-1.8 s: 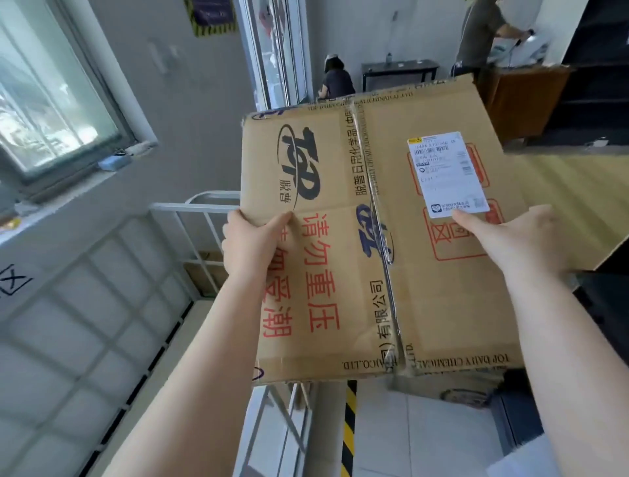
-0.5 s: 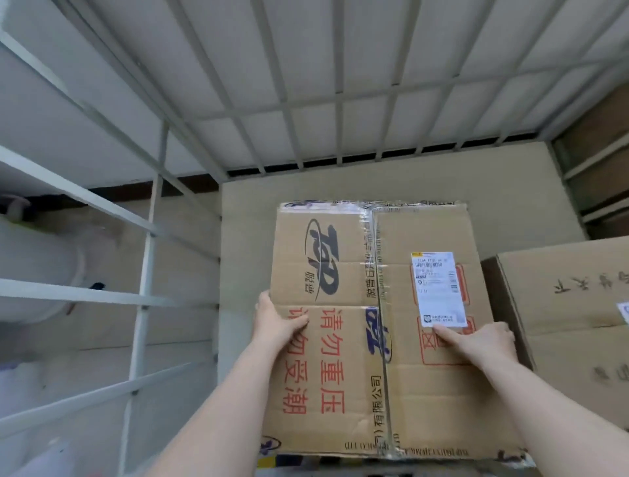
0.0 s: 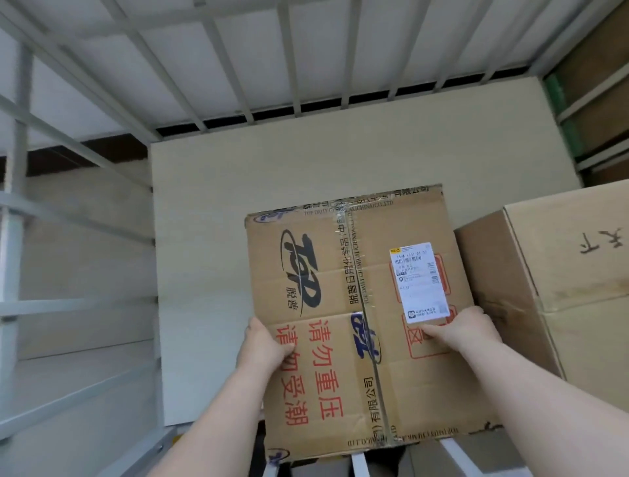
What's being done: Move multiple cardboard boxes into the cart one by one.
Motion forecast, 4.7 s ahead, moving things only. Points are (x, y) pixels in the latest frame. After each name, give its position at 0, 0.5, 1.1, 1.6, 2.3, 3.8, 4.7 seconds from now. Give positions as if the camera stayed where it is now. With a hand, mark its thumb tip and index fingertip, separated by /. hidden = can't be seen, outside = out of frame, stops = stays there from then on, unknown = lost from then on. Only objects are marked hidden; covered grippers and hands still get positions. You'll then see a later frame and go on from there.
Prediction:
cardboard box with TOP logo and red lettering: (362, 325) (397, 308) stops
left hand: (294, 343)/(267, 324) (445, 319)/(361, 208) unknown

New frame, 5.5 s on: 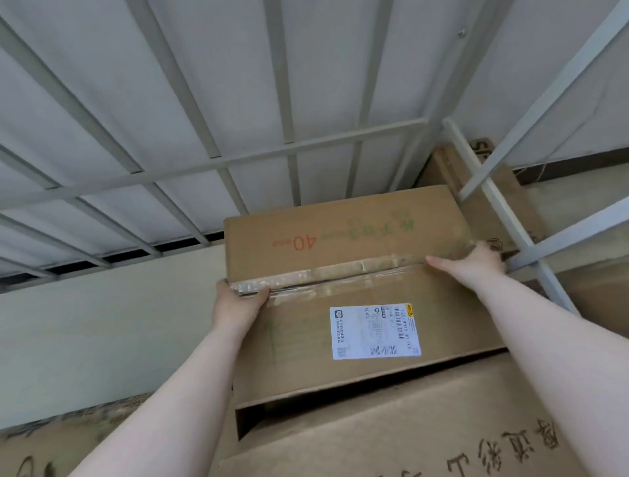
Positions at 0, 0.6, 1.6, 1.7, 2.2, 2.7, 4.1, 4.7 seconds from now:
left hand: (267, 289)/(236, 284) (407, 334)/(333, 239) unknown
right hand: (420, 258)/(466, 247) outside unknown

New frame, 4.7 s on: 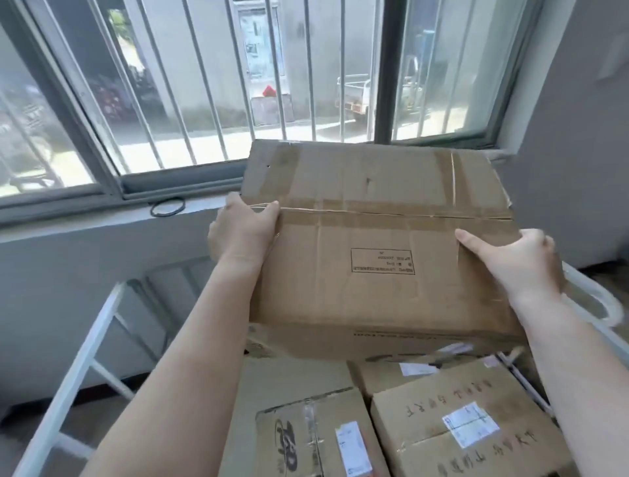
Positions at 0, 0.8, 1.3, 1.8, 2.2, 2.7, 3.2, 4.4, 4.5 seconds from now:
taped cardboard box with small black stamp: (383, 241) (285, 304) (296, 330) (299, 349) (297, 346) (290, 356) stops
left hand: (271, 195)/(246, 198) (244, 300)/(221, 306) (251, 327)/(231, 330) (272, 353)/(245, 354) (284, 364)/(268, 353) (350, 346)/(350, 328) outside outside outside
right hand: (458, 226)/(512, 233) (319, 291)/(344, 289) (329, 324)/(353, 319) (323, 346)/(348, 335) (329, 353)/(338, 338) (404, 353)/(406, 339) outside unknown

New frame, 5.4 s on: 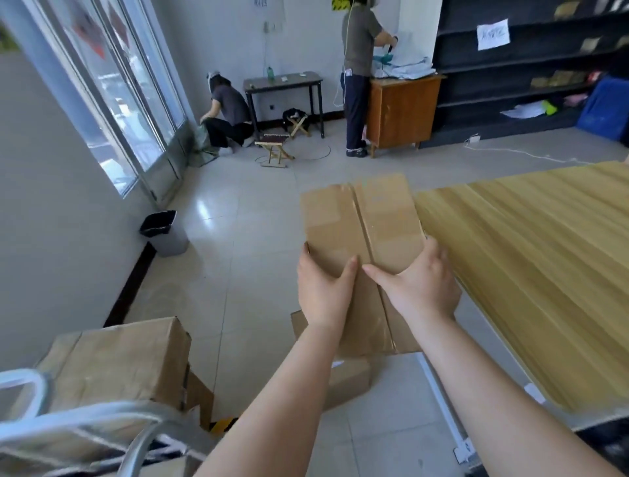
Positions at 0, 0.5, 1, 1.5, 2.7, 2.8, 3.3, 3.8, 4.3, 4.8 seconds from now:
tall narrow cardboard box with METAL lettering: (369, 261) (18, 245) hidden hidden hidden hidden hidden hidden hidden hidden
small cardboard box with two white labels: (339, 379) (339, 379) (339, 379) (339, 379) (339, 379) (339, 379) (339, 379) (339, 379) (339, 379) (324, 350)
right hand: (365, 263)/(427, 237) outside/(139, 159) unknown

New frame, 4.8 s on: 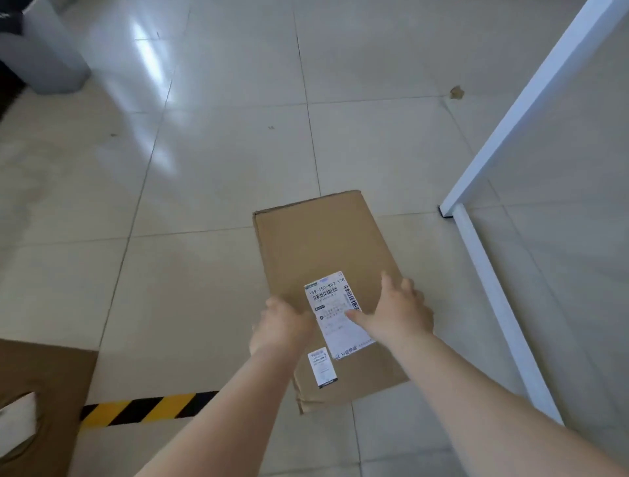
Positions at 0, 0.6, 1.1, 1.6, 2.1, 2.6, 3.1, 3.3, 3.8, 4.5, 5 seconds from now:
small cardboard box with two white labels: (329, 295) (325, 279) hidden hidden hidden hidden hidden hidden hidden hidden hidden
left hand: (309, 311)/(282, 310) (289, 270)/(221, 271) unknown
right hand: (345, 310)/(385, 273) (353, 258)/(443, 224) unknown

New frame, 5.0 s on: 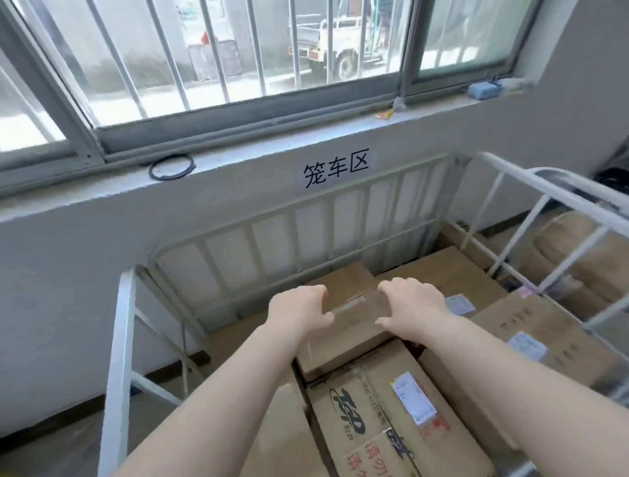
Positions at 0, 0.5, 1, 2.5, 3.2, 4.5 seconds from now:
worn, creased cardboard box: (585, 251) (585, 251) (585, 251) (586, 283) (628, 254) (506, 269)
left hand: (331, 306)/(326, 293) outside outside outside/(621, 253) outside (617, 257)/(588, 277)
right hand: (370, 313)/(378, 287) outside outside outside outside outside/(628, 214)

